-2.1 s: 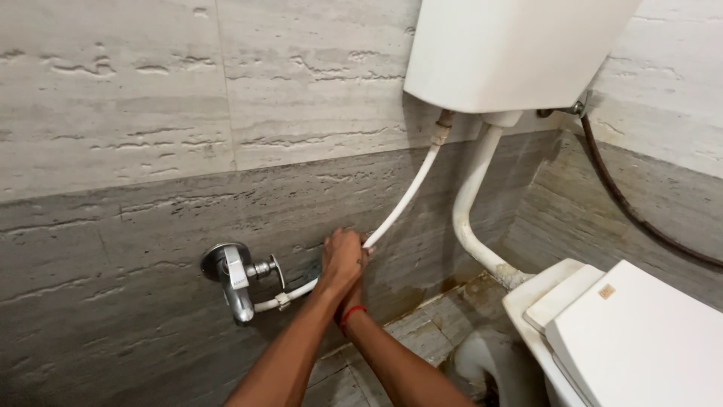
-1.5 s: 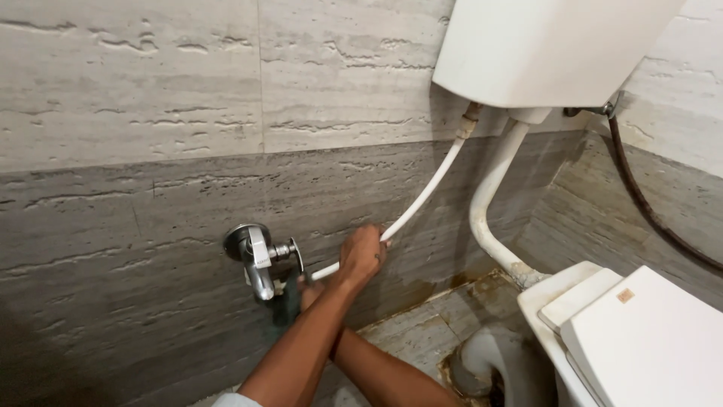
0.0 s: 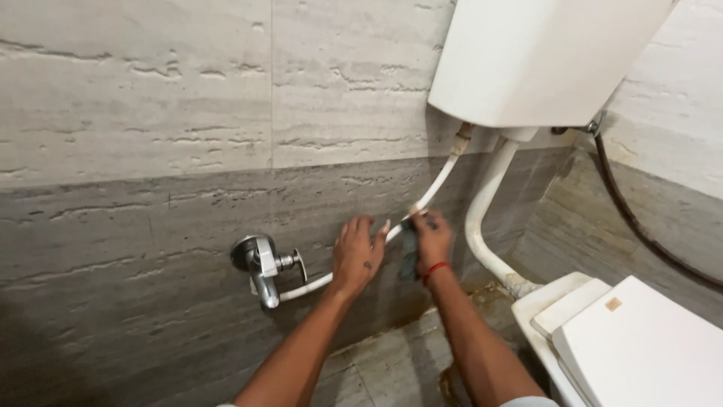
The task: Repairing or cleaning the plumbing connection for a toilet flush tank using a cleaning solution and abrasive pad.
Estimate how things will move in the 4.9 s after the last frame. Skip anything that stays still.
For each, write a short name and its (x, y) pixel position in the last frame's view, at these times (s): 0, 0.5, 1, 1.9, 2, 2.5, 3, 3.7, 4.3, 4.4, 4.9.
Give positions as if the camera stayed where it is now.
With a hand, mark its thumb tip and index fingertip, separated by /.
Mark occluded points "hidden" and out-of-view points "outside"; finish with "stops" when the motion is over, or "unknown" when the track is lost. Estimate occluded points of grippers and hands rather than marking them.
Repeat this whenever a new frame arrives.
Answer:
dark green scouring pad: (409, 249) (447, 196) (444, 189) (451, 187) (453, 189) (453, 186) (457, 187) (438, 185) (433, 251) (437, 243) (458, 204)
off-white plastic hose nut: (416, 211) (453, 148) (452, 146) (452, 144) (452, 143) (452, 142) (453, 142) (379, 234) (420, 189) (430, 182) (453, 148)
left hand: (384, 231)/(372, 221) (388, 243)/(375, 236) (388, 247)/(374, 236) (389, 250)/(373, 238) (390, 250)/(373, 238) (391, 251)/(373, 239) (390, 252)/(376, 239) (385, 247)/(377, 237) (420, 204)/(417, 193) (430, 199)/(426, 187) (444, 163)/(447, 151)
right hand: (413, 213)/(418, 212) (452, 154)/(457, 150) (469, 145)/(459, 149) (443, 148)/(455, 137) (445, 148)/(458, 142) (446, 146)/(462, 143) (449, 144)/(460, 141) (459, 172)/(457, 167) (428, 209)/(423, 207) (439, 197)/(433, 196) (459, 155)/(456, 160)

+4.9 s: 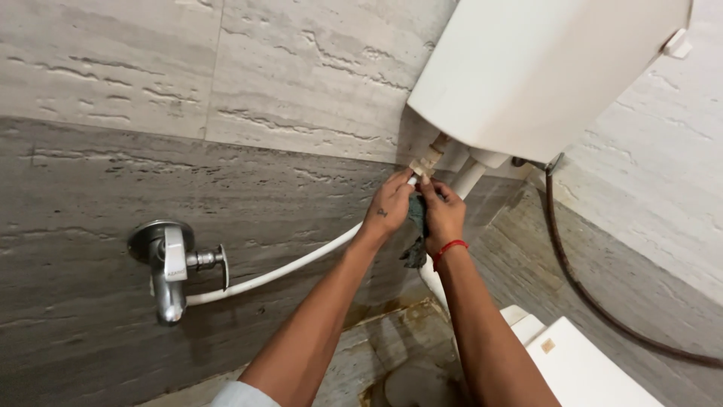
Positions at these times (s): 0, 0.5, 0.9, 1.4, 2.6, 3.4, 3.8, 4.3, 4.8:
dark green scouring pad: (415, 231) (412, 221) (420, 212) (423, 198) (414, 189) (416, 193) (416, 198) (414, 214) (383, 207)
off-white plastic hose nut: (421, 170) (426, 166) (421, 167) (421, 162) (419, 159) (421, 160) (417, 153) (418, 171) (418, 171)
left hand: (407, 184)/(412, 170) (414, 184)/(415, 169) (416, 185)/(412, 165) (416, 183)/(411, 165) (409, 152)/(407, 153) (409, 150)/(406, 155) (407, 154)/(403, 151) (382, 210)/(375, 207) (356, 246)/(350, 237)
right hand: (425, 177)/(420, 182) (435, 174)/(428, 178) (434, 173)/(428, 170) (431, 164)/(431, 162) (431, 162)/(430, 166) (433, 162)/(432, 168) (433, 176)/(428, 181) (436, 203)/(448, 207) (405, 191)/(408, 193)

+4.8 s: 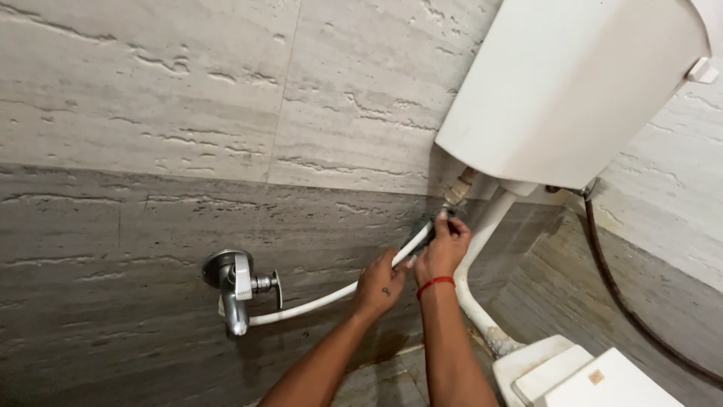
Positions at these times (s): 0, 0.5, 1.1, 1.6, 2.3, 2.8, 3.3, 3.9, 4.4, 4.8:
dark green scouring pad: (427, 231) (416, 242) (411, 235) (374, 271) (407, 243) (354, 286) (379, 258) (352, 287) (365, 272) (374, 264)
left hand: (406, 265)/(400, 257) (379, 286)/(381, 279) (351, 299)/(349, 298) (346, 303)/(345, 298) (335, 309)/(331, 302) (326, 316)/(326, 308) (333, 308)/(324, 302) (329, 314)/(327, 307) (331, 314)/(325, 303) (330, 312)/(324, 302)
right hand: (446, 215)/(449, 218) (430, 231)/(424, 238) (422, 227)/(421, 228) (378, 268)/(378, 268) (413, 236)/(417, 234) (346, 283)/(353, 281) (389, 250)/(393, 248) (353, 283)/(359, 282) (372, 263)/(382, 270) (377, 258)/(382, 258)

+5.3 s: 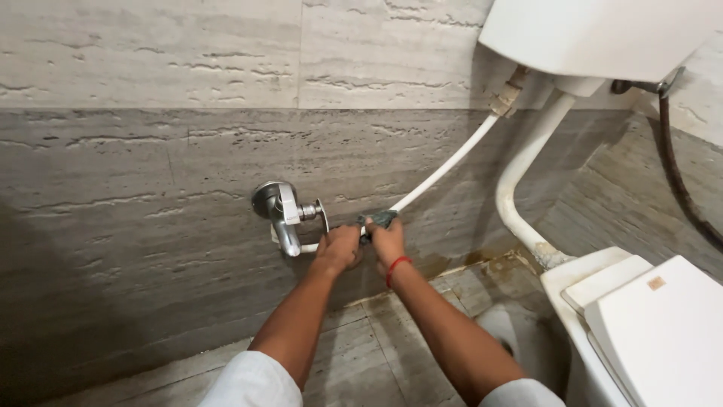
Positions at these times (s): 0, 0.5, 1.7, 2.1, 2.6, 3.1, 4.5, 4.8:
dark green scouring pad: (378, 220) (421, 179) (466, 170) (426, 212) (456, 180) (433, 192) (448, 176) (448, 165)
left hand: (358, 249)/(355, 241) (365, 245)/(358, 232) (458, 174)/(451, 161) (440, 182)/(428, 189) (462, 187)/(454, 172) (442, 164)/(432, 160) (429, 188)/(440, 165) (446, 192)/(442, 157)
right hand: (369, 218)/(378, 216) (431, 169)/(440, 163) (458, 166)/(461, 166) (432, 190)/(427, 191) (473, 162)/(468, 173) (462, 162)/(455, 168) (458, 164)/(467, 161) (455, 165)/(470, 166)

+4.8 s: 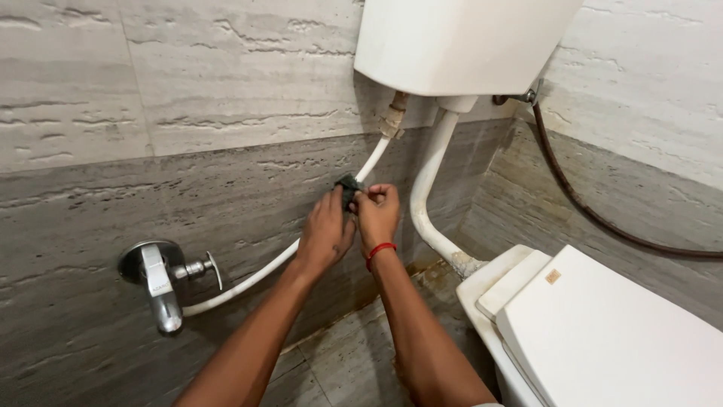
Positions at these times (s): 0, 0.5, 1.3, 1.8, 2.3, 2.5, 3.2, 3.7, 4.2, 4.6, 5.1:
dark green scouring pad: (349, 192) (359, 191) (344, 246) (365, 229) (324, 268) (286, 291) (313, 270) (349, 244) (281, 299) (151, 337) (152, 340)
left hand: (351, 220)/(340, 186) (353, 201)/(351, 183) (355, 235)/(333, 233) (364, 213)/(357, 201) (334, 253)/(316, 258) (301, 279)/(282, 279) (324, 256)/(309, 251) (352, 230)/(338, 228) (294, 286)/(279, 280) (198, 317)/(196, 310) (190, 320)/(191, 309)
right hand: (358, 191)/(372, 189) (368, 200)/(375, 186) (373, 170)/(367, 174) (374, 172)/(378, 180) (367, 177)/(365, 187) (366, 178)/(364, 186) (370, 178)/(367, 188) (366, 180)/(363, 189) (363, 179)/(360, 189) stops

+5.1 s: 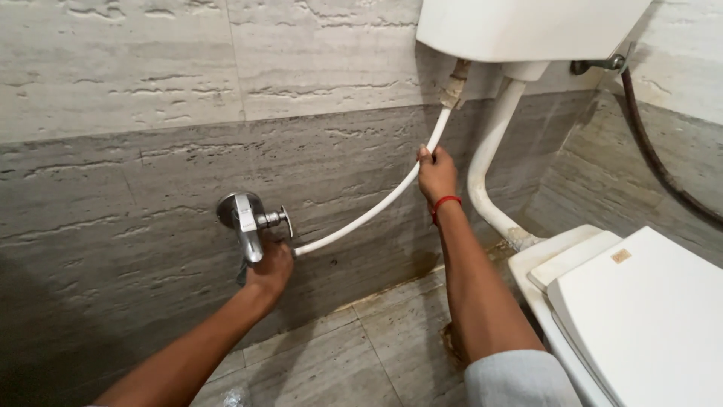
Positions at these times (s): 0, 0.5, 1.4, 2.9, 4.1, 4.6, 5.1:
dark green scouring pad: (245, 271) (298, 261) (378, 223) (306, 248) (404, 209) (327, 246) (289, 248)
left hand: (273, 260)/(274, 252) (292, 253)/(292, 246) (378, 213)/(374, 210) (299, 241)/(293, 243) (400, 195)/(392, 192) (317, 247)/(319, 238) (282, 245)/(279, 248)

